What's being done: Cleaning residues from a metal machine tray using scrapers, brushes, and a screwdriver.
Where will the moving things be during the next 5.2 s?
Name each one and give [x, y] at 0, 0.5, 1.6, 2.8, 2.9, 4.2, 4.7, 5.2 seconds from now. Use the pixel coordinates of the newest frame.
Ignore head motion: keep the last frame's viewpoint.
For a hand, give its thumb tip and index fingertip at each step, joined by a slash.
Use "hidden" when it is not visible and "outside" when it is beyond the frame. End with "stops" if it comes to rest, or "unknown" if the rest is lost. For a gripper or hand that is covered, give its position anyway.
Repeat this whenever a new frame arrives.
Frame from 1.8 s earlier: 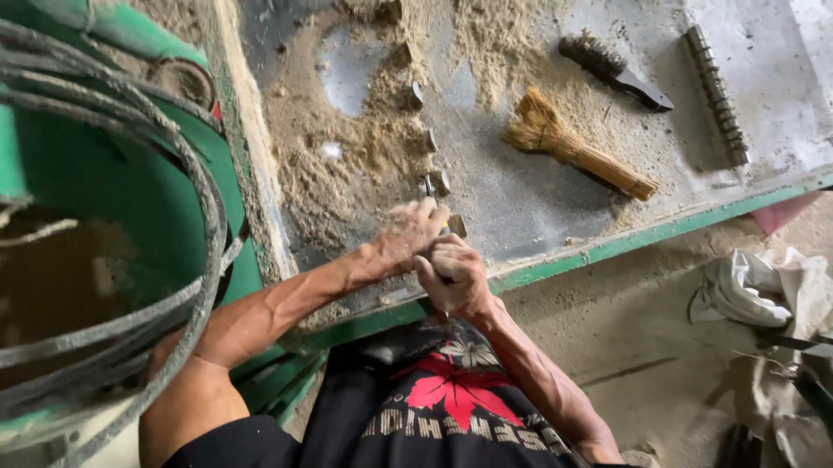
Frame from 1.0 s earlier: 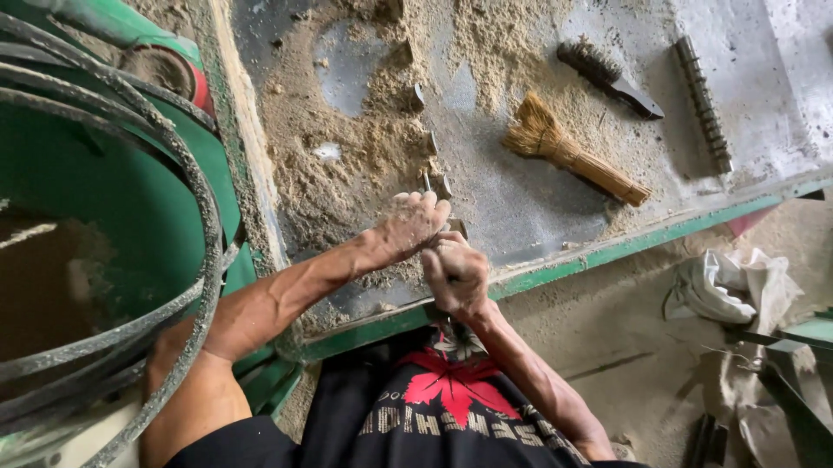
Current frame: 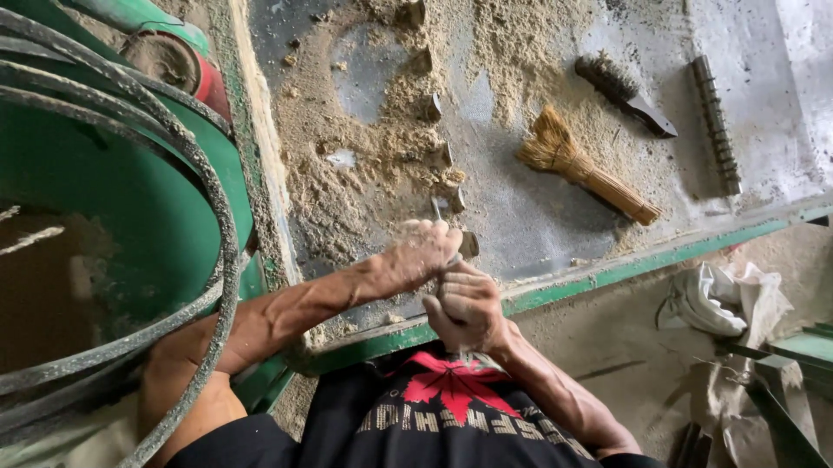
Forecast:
screwdriver with grey and yellow handle: [448, 250] [448, 252] [445, 229] [451, 234] [454, 229] [446, 251] [445, 237] [442, 252]
left hand: [461, 255]/[446, 246] [456, 239]/[438, 233] [459, 230]/[437, 221] [465, 230]/[449, 222] [462, 224]/[448, 219] [458, 246]/[442, 242] [454, 227]/[442, 227] [462, 242]/[436, 243]
right hand: [431, 294]/[457, 319] [425, 293]/[444, 314] [427, 275]/[451, 299] [429, 278]/[459, 296] [428, 269]/[457, 293] [431, 303]/[464, 325] [434, 276]/[454, 301] [436, 285]/[454, 308]

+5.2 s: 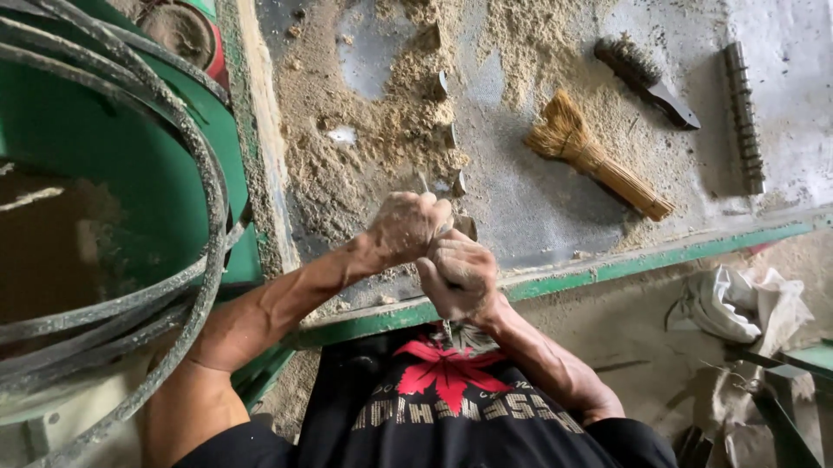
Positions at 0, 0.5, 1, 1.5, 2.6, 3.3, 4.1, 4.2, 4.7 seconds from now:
screwdriver with grey and yellow handle: [437, 229] [431, 229] [436, 198] [429, 232] [419, 176] [416, 194] [410, 178] [411, 183] [417, 218]
left hand: [461, 223]/[434, 222] [455, 212]/[432, 212] [452, 197]/[432, 193] [449, 211]/[429, 212] [435, 182]/[422, 183] [433, 184]/[421, 179] [420, 167]/[403, 165] [413, 164]/[401, 160] [432, 202]/[414, 204]
right hand: [426, 257]/[442, 282] [415, 255]/[438, 278] [421, 216]/[432, 243] [416, 259]/[444, 282] [404, 205]/[420, 234] [405, 243]/[426, 264] [378, 282]/[402, 294] [379, 256]/[403, 269] [387, 266]/[420, 288]

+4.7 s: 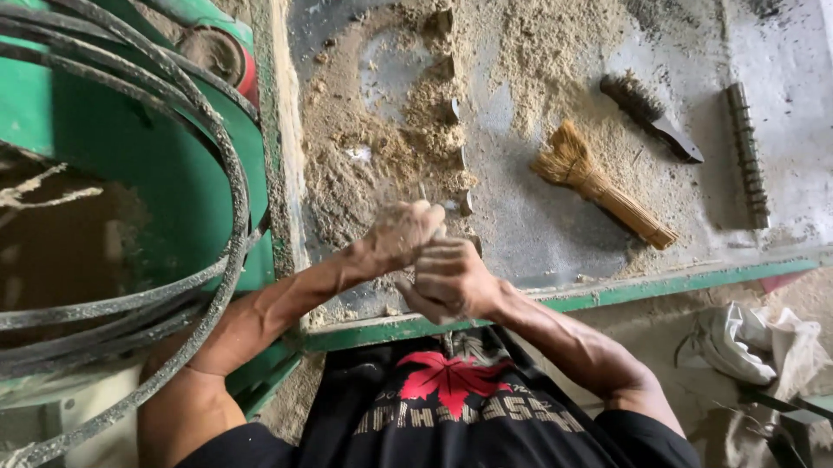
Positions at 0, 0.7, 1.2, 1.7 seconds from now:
screwdriver with grey and yellow handle: [432, 235] [426, 217] [426, 199] [429, 231]
left hand: [446, 223]/[429, 225] [447, 218]/[430, 216] [439, 192]/[420, 194] [442, 220]/[429, 222]
right hand: [405, 276]/[435, 298] [400, 259]/[414, 276] [406, 258]/[412, 266] [410, 323]/[435, 335]

